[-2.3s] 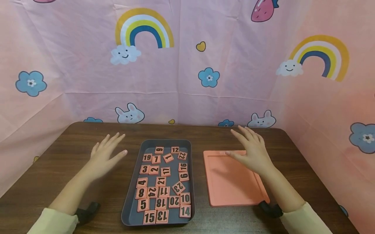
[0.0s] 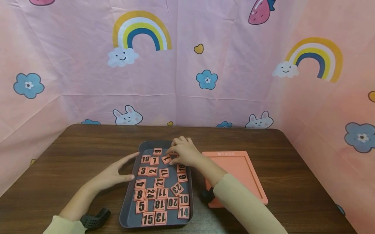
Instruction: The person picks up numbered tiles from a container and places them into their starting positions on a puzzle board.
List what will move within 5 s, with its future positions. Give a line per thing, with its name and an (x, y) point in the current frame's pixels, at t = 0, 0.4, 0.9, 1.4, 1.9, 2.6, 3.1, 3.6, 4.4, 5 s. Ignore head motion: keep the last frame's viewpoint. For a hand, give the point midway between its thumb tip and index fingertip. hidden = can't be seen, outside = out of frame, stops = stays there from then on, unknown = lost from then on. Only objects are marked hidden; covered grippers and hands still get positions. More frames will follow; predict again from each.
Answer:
pink number 1 tile: (166, 159) (167, 159) (167, 159) (172, 155) (184, 154) (208, 156) (212, 158) stops
right hand: (161, 159) (161, 160) (161, 160) (167, 159) (179, 159) (202, 160) (206, 161) stops

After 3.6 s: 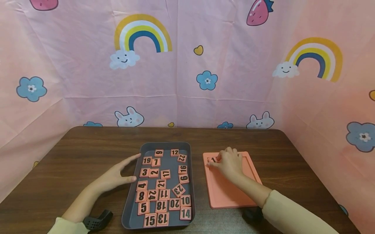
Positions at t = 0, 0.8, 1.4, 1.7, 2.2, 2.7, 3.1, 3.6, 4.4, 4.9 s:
pink number 2 tile: (154, 173) (154, 173) (154, 173) (154, 173) (154, 173) (154, 173) (154, 173) (154, 173) (155, 172) (164, 165)
right hand: (207, 164) (207, 165) (207, 164) (207, 160) (191, 159) (167, 164) (154, 168) (150, 172) (152, 172) (160, 167)

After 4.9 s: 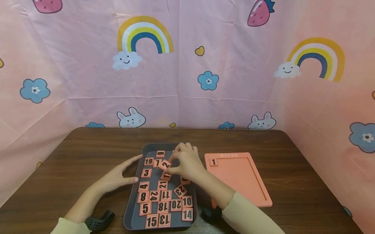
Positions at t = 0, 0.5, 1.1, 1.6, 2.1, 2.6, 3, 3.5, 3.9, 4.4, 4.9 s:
pink number 2 tile: (165, 165) (180, 165) (206, 159) (220, 158) (223, 161) stops
right hand: (162, 168) (175, 168) (201, 162) (216, 161) (218, 164) (217, 165) (217, 163) (195, 165) (171, 170) (152, 173) (146, 173)

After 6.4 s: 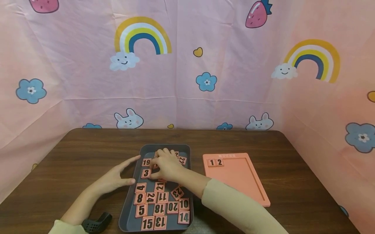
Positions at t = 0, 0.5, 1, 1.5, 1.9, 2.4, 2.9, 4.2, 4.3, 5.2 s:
pink number 3 tile: (146, 173) (151, 172) (168, 170) (189, 169) (207, 168) (223, 164) (228, 162) stops
right hand: (145, 174) (149, 173) (166, 171) (187, 171) (206, 169) (221, 164) (226, 162) (219, 158) (216, 159) (169, 176)

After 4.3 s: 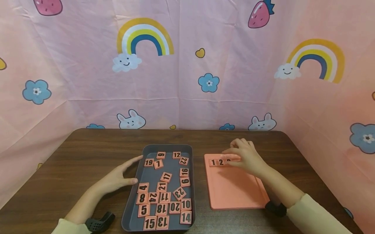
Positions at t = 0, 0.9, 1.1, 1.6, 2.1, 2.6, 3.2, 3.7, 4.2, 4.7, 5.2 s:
pink number 4 tile: (143, 188) (143, 188) (143, 188) (143, 188) (143, 188) (144, 188) (150, 186) (156, 175) (176, 169) (198, 172) (218, 168)
right hand: (218, 159) (171, 176) (162, 178) (151, 181) (140, 189) (140, 187) (147, 186) (153, 175) (173, 170) (195, 173) (214, 168)

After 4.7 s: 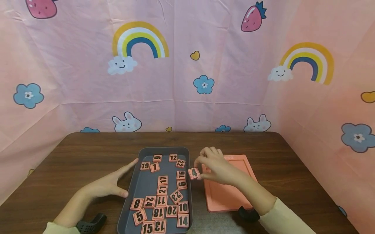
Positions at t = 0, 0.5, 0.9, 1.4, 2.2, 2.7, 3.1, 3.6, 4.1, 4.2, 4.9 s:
pink number 4 tile: (194, 174) (213, 169) (228, 166) (233, 164) stops
right hand: (191, 174) (210, 170) (223, 166) (229, 164) (229, 164) (226, 163) (214, 162) (183, 178) (156, 199) (150, 204) (139, 213)

